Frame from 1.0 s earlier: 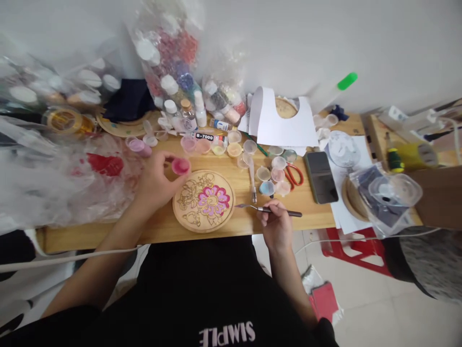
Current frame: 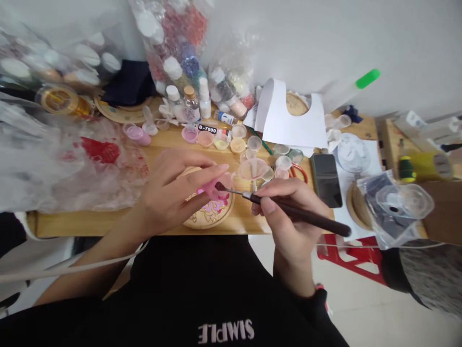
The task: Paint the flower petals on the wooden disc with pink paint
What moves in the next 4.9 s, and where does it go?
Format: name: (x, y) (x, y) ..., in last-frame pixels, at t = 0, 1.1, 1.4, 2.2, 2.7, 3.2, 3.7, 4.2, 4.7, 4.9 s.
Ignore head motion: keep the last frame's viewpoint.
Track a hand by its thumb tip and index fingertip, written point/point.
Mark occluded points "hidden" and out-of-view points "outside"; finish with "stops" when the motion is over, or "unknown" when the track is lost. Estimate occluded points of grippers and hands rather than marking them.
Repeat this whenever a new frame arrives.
small cup of pink paint with hinged lid: (216, 187) (212, 180) (180, 162) stops
palette knife with dark handle: (274, 204) (270, 196) (268, 211) (254, 220) (251, 220) (251, 222) (252, 223) stops
left hand: (218, 188)/(235, 175) (217, 185)/(213, 168) (189, 166)/(179, 154) (195, 169)/(175, 152) (189, 170)/(177, 152) stops
right hand: (258, 197)/(257, 200) (267, 188)/(266, 193) (261, 206)/(261, 208) (246, 216)/(243, 219) (243, 215)/(240, 219) (244, 216)/(241, 221) stops

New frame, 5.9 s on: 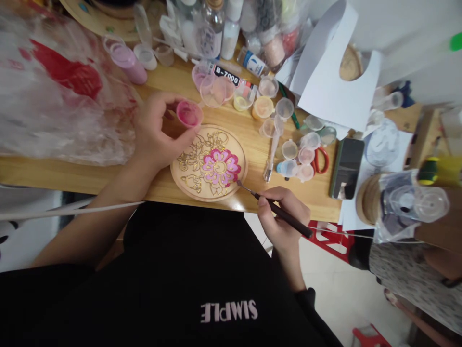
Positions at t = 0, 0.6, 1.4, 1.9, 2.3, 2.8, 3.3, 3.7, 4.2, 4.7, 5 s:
small cup of pink paint with hinged lid: (188, 115) (189, 115) (189, 114) (189, 115) (189, 116) (189, 120) (202, 159) (194, 149) (193, 151) (206, 144) (205, 147)
palette knife with dark handle: (271, 206) (269, 206) (270, 206) (270, 207) (270, 205) (281, 185) (296, 194) (304, 208) (297, 215) (293, 200) (290, 170)
left hand: (198, 133)/(184, 104) (200, 133)/(184, 104) (204, 132)/(183, 103) (199, 131)/(184, 103) (199, 130)/(186, 106) (194, 129)/(188, 113) (212, 156)/(210, 143) (207, 153)/(209, 116) (212, 149)/(191, 127) (215, 152)/(223, 111) (218, 156)/(211, 123)
right hand: (261, 199)/(257, 202) (259, 198)/(256, 202) (261, 198)/(257, 202) (261, 198)/(258, 202) (261, 198)/(257, 201) (279, 179)/(276, 185) (285, 186)/(290, 187) (271, 192)/(274, 199) unknown

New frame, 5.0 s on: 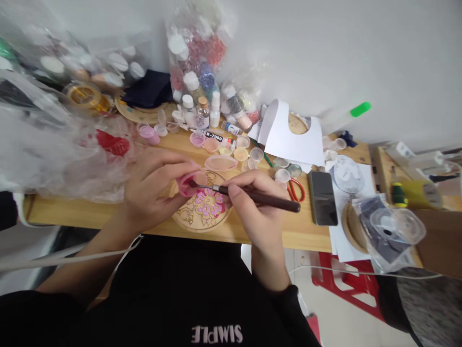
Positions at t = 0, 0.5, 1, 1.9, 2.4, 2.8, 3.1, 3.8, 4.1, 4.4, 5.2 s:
small cup of pink paint with hinged lid: (191, 183) (188, 182) (187, 180) (181, 164) stops
palette knife with dark handle: (242, 194) (229, 192) (243, 196) (251, 231) stops
left hand: (200, 188)/(196, 168) (200, 181)/(187, 168) (203, 181)/(185, 164) (196, 175)/(181, 157) (202, 180)/(182, 159) (200, 177)/(184, 158) (200, 176)/(183, 158) (199, 180)/(184, 158) stops
right hand: (228, 184)/(225, 193) (226, 181)/(223, 189) (246, 188)/(241, 192) (245, 227)/(241, 228) stops

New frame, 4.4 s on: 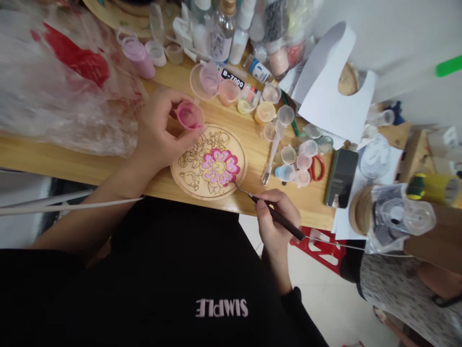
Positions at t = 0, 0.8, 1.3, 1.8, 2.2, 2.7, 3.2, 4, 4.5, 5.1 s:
small cup of pink paint with hinged lid: (190, 116) (191, 116) (191, 116) (190, 116) (190, 116) (208, 140) (224, 162) (227, 163) (223, 166) (232, 155)
palette knife with dark handle: (267, 207) (268, 208) (269, 205) (270, 198) (274, 198) (291, 193) (309, 194) (312, 198) (304, 216) (317, 210)
left hand: (210, 141)/(191, 105) (211, 142)/(191, 106) (211, 142)/(191, 106) (210, 138)/(192, 106) (211, 139)/(191, 105) (219, 145)/(213, 132) (231, 155)/(233, 151) (233, 158)/(233, 149) (237, 160)/(233, 151) (240, 154)/(256, 140)
right hand: (259, 200)/(254, 202) (259, 200)/(253, 202) (260, 197)/(256, 198) (264, 193)/(261, 194) (271, 195)/(269, 196) (297, 187)/(292, 193) (310, 181)/(302, 192) (319, 189)/(310, 200) (296, 197)/(289, 204) (299, 182)/(285, 191)

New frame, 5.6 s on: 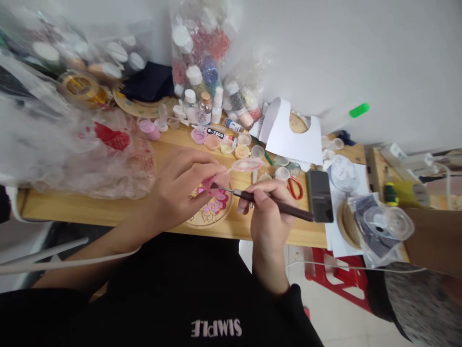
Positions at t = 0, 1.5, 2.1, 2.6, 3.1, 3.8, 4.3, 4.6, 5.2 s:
small cup of pink paint with hinged lid: (215, 182) (190, 160) stops
palette knife with dark handle: (258, 200) (254, 227) stops
left hand: (219, 181)/(229, 175) (198, 167)/(189, 154) (199, 173)/(190, 153) stops
right hand: (253, 188)/(250, 196) (246, 219)/(242, 223) stops

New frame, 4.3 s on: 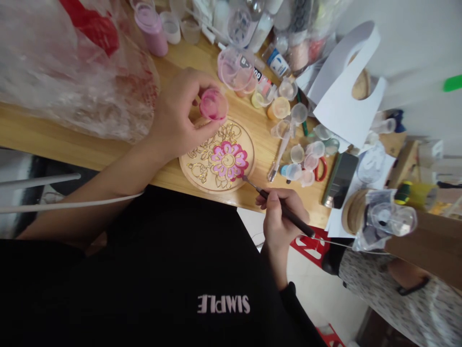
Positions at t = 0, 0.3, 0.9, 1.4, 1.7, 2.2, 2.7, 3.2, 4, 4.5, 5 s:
palette knife with dark handle: (276, 204) (275, 205) (274, 205) (271, 204) (273, 205) (273, 205) (271, 205) (271, 205) (271, 204) (281, 199) (285, 194)
left hand: (223, 123)/(217, 95) (222, 124)/(216, 96) (222, 124)/(218, 95) (223, 123)/(214, 96) (222, 121)/(215, 97) (221, 118)/(215, 97) (224, 121)/(213, 97) (219, 121)/(216, 97) (225, 122)/(215, 99) (220, 124)/(218, 104) (216, 116)/(213, 93)
right hand: (270, 193)/(262, 197) (267, 194)/(261, 198) (267, 194)/(260, 198) (263, 194)/(257, 198) (267, 194)/(259, 197) (266, 194)/(259, 198) (263, 194)/(257, 197) (263, 193)/(257, 197) (264, 193)/(257, 197) (279, 188)/(270, 196) (296, 182)/(287, 192)

